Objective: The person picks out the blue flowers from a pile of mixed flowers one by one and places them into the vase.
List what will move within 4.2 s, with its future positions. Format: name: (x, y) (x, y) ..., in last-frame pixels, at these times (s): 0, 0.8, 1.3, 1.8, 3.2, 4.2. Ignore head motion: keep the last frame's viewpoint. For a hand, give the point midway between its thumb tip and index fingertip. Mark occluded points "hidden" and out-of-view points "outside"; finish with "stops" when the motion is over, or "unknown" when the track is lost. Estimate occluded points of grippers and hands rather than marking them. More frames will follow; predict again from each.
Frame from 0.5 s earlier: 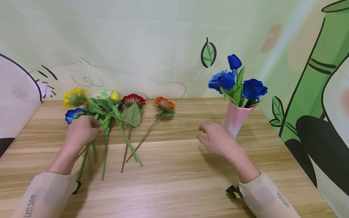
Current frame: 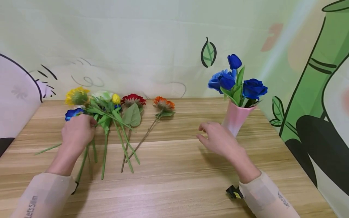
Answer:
blue tulip: (98, 122) (105, 128) (106, 129) (106, 127) (104, 119) (121, 112)
left hand: (99, 124) (110, 131) (110, 130) (112, 123) (109, 120) (124, 117)

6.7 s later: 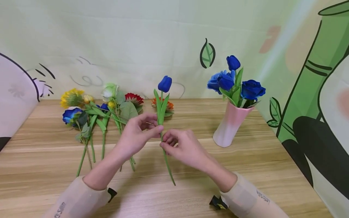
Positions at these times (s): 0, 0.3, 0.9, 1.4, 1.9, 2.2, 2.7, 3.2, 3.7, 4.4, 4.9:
blue tulip: (161, 121) (160, 120) (165, 121) (173, 118) (176, 116) (175, 117) (176, 118) (174, 122) (178, 120) (188, 107) (207, 91)
left hand: (161, 123) (160, 122) (156, 118) (141, 117) (132, 123) (130, 124) (130, 127) (130, 126) (129, 127) (131, 129) (131, 129)
right hand: (161, 142) (161, 139) (166, 136) (175, 128) (183, 125) (185, 124) (189, 120) (188, 120) (193, 116) (202, 104) (214, 95)

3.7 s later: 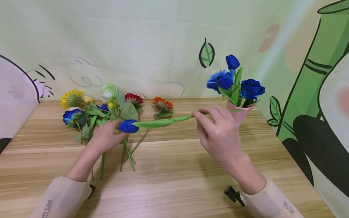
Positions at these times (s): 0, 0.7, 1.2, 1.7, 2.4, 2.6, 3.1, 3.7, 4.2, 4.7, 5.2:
blue tulip: (177, 120) (188, 107) (206, 91) (223, 85) (224, 89) (224, 92) (227, 93) (226, 93) (228, 94) (233, 98) (233, 99)
right hand: (192, 115) (201, 104) (214, 95) (223, 93) (220, 94) (221, 96) (223, 95) (223, 97) (222, 94) (224, 95) (226, 99)

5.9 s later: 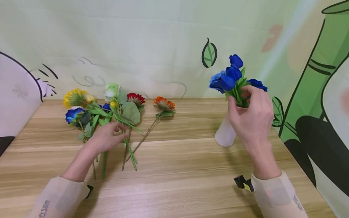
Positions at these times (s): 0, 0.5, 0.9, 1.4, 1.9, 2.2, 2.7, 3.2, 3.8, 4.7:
blue tulip: (104, 124) (104, 124) (104, 124) (104, 124) (108, 129) (109, 129) (109, 129) (107, 134) (109, 139) (120, 132)
left hand: (130, 129) (127, 128) (120, 127) (115, 130) (115, 133) (116, 132) (114, 131) (107, 141) (110, 137) (122, 132)
right hand: (230, 94) (203, 115) (194, 132) (193, 135) (195, 134) stops

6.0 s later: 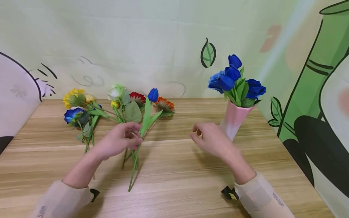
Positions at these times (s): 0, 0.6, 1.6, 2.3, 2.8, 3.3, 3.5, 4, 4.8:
blue tulip: (143, 132) (151, 127) (159, 125) (162, 125) (162, 126) (169, 125) (173, 123) (179, 121) (185, 119)
left hand: (143, 133) (152, 127) (159, 126) (160, 124) (161, 125) (157, 124) (153, 125) (144, 130) (140, 131)
right hand: (188, 133) (178, 134) (158, 147) (160, 141) (161, 138) (170, 132) (175, 128) (186, 123) (194, 116)

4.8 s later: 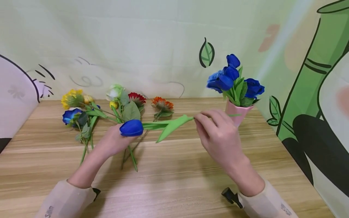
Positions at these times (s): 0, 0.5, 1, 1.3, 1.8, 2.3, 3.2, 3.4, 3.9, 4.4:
blue tulip: (184, 119) (195, 109) (209, 93) (218, 88) (232, 85) (231, 92) (235, 97) (236, 99) (238, 100) (239, 101)
right hand: (193, 116) (200, 107) (211, 96) (217, 94) (226, 92) (227, 98) (226, 99) (227, 99) (228, 98) (230, 103)

